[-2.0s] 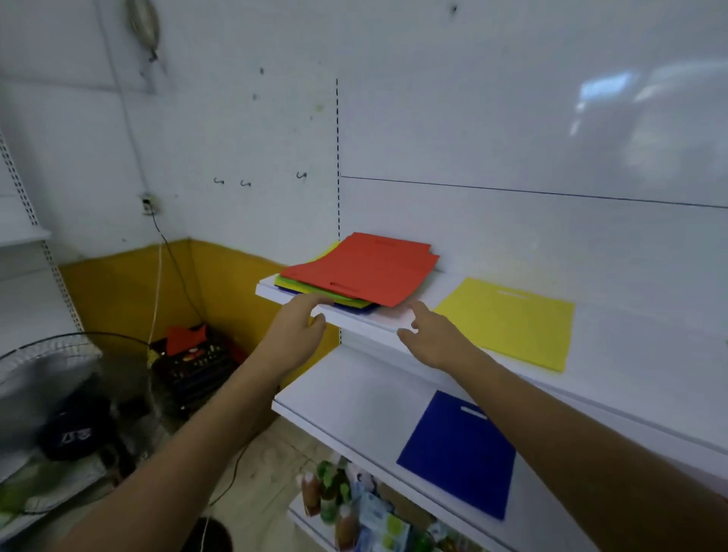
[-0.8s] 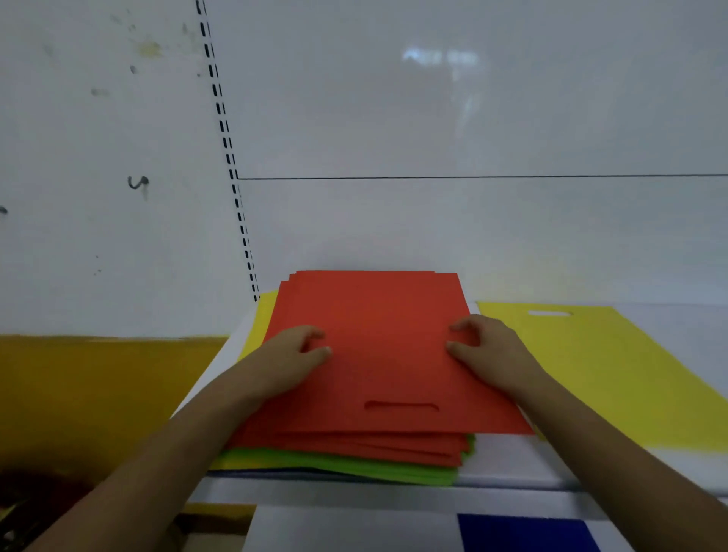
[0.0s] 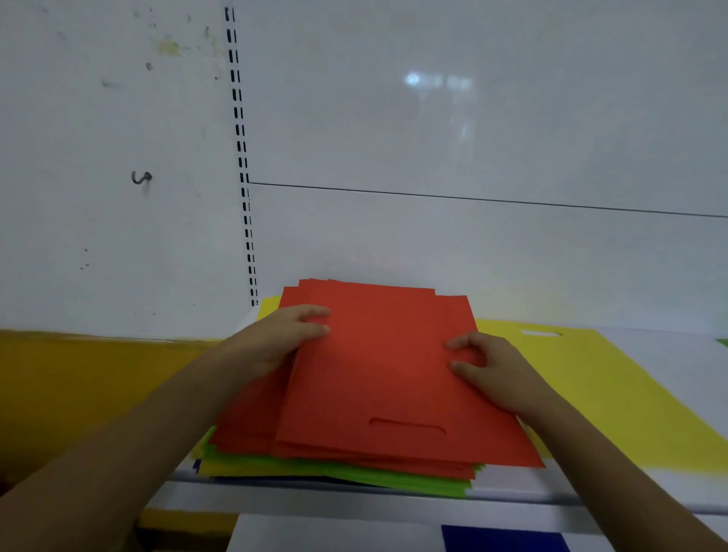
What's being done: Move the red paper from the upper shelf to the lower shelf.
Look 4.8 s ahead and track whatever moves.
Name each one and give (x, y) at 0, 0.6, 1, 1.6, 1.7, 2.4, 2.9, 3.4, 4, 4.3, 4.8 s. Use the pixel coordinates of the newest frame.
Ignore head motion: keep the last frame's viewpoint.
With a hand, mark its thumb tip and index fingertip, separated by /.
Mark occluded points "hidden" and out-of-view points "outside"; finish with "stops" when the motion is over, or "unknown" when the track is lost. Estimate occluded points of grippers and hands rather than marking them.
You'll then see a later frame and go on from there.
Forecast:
bunch of red bags: (387, 366) (369, 347) (388, 380) outside hidden outside outside outside stops
left hand: (329, 331)/(335, 312) (305, 320)/(326, 277) (323, 336)/(335, 281) outside outside outside outside outside outside outside outside/(475, 498)
right hand: (451, 366)/(446, 347) (438, 357)/(436, 324) (486, 421)/(492, 358) unknown

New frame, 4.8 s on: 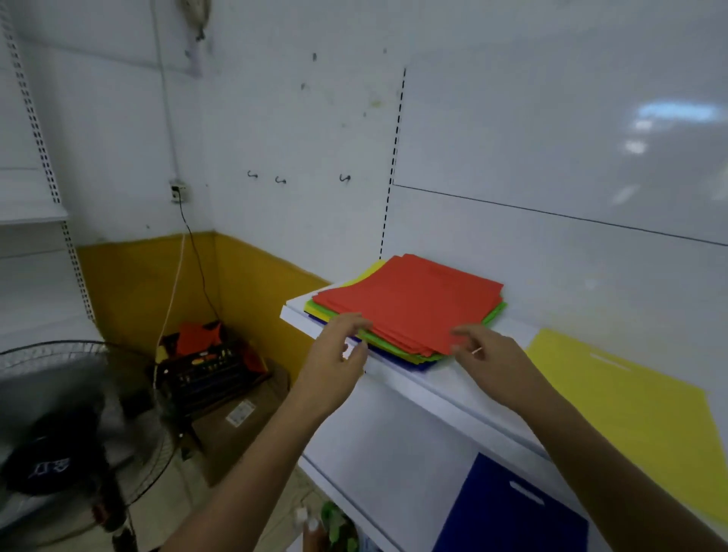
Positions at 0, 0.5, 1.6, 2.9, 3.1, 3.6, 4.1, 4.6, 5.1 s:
bunch of red bags: (415, 298) (417, 302) (427, 308) (407, 284) (400, 291) (565, 487) hidden outside outside
left hand: (363, 337)/(376, 318) (377, 287)/(373, 285) (382, 274)/(393, 272) (376, 257)/(390, 235) (374, 253)/(386, 230) (530, 403)/(556, 381) outside outside outside
right hand: (451, 342)/(449, 327) (447, 314)/(470, 305) (473, 329)/(485, 316) (437, 303)/(447, 280) (438, 312)/(448, 280) outside unknown

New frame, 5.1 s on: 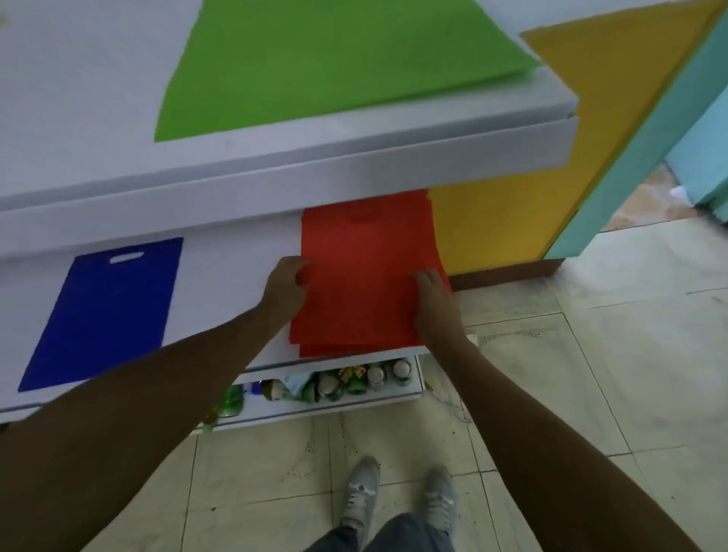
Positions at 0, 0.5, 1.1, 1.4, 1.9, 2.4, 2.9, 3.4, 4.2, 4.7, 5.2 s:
bunch of red bags: (364, 273) (379, 281) (216, 287) stops
left hand: (304, 289)/(310, 265) (320, 295)/(324, 270) outside unknown
right hand: (424, 299)/(411, 272) (444, 286)/(444, 258) outside outside outside outside outside outside outside unknown

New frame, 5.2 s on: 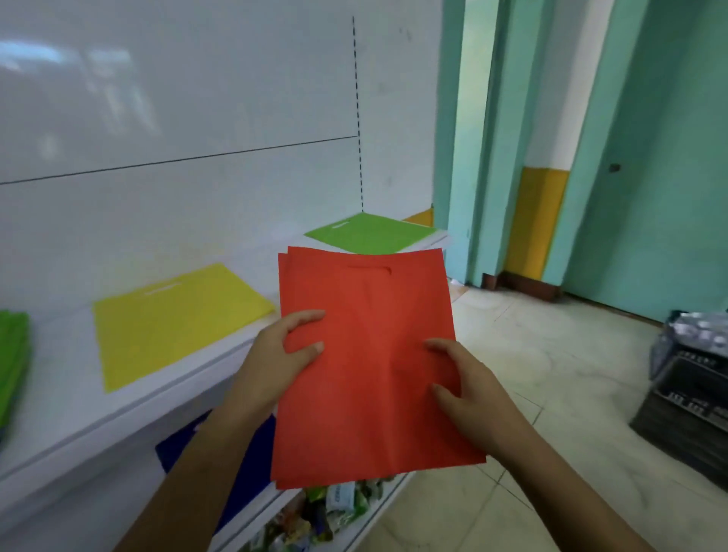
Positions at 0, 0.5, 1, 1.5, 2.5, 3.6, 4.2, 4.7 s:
bunch of red bags: (370, 364) (471, 344) (454, 326) (408, 325) (382, 337) stops
left hand: (315, 343)/(318, 311) (429, 356)/(440, 340) (420, 334)/(425, 323) (385, 337)/(382, 326) (378, 353)/(366, 347) outside outside outside
right hand: (424, 381)/(414, 335) (523, 371)/(504, 345) (493, 339)/(483, 327) (440, 320)/(431, 319) (407, 332)/(392, 329) outside outside/(14, 350) (27, 383)/outside

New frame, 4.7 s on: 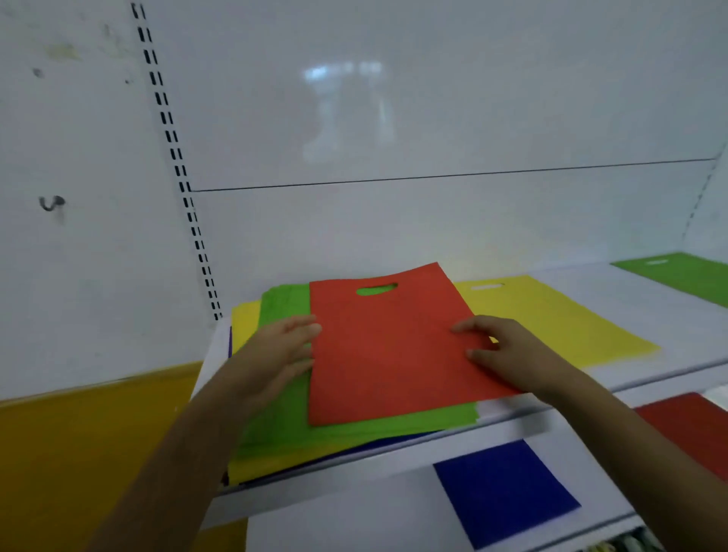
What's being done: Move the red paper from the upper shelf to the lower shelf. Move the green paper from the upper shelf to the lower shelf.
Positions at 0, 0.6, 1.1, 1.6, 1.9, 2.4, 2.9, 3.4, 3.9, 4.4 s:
single red bag: (392, 347) (401, 345) (472, 336) outside outside outside outside (682, 429) (672, 419) (672, 419)
left hand: (324, 331)/(329, 323) (351, 326)/(361, 309) (419, 300)/(428, 248) outside outside outside (706, 441)/(687, 415) (666, 425)/(635, 405) (684, 430)/(691, 416) (704, 473)/(671, 451)
right hand: (467, 350)/(450, 330) (476, 368)/(470, 335) (569, 384)/(580, 321) outside outside outside outside outside outside/(724, 423) (715, 424)/(674, 399)

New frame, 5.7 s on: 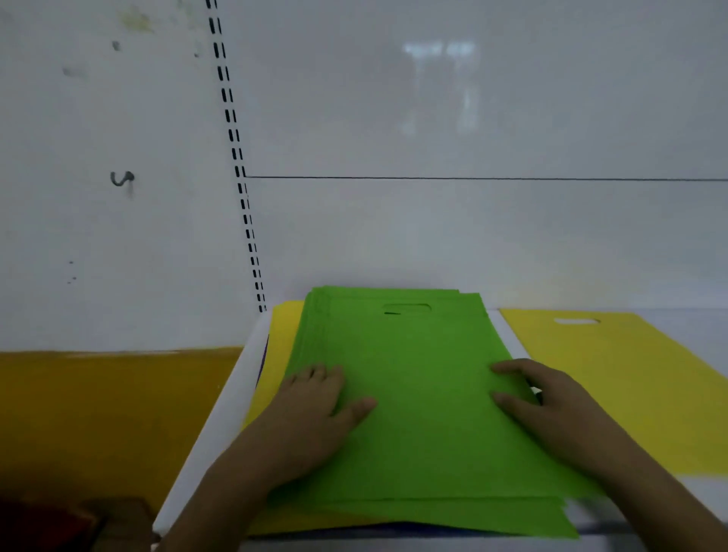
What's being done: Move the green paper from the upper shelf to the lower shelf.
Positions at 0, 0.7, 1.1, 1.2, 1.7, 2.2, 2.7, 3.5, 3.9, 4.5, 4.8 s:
bunch of green bags: (415, 393) (445, 399) (430, 394) (432, 401) (420, 401) (447, 403) (436, 399) (716, 471) outside outside outside
left hand: (375, 402)/(344, 362) (351, 359)/(342, 336) (344, 352)/(353, 342) (348, 351)/(356, 333) (354, 362)/(373, 325) (359, 360)/(352, 330) (379, 345)/(395, 308) (719, 381)/outside outside outside outside
right hand: (493, 399)/(488, 373) (528, 421)/(529, 403) (521, 421)/(522, 397) (520, 422)/(519, 401) (517, 425)/(506, 402) (543, 429)/(529, 409) (533, 410)/(527, 376) outside unknown

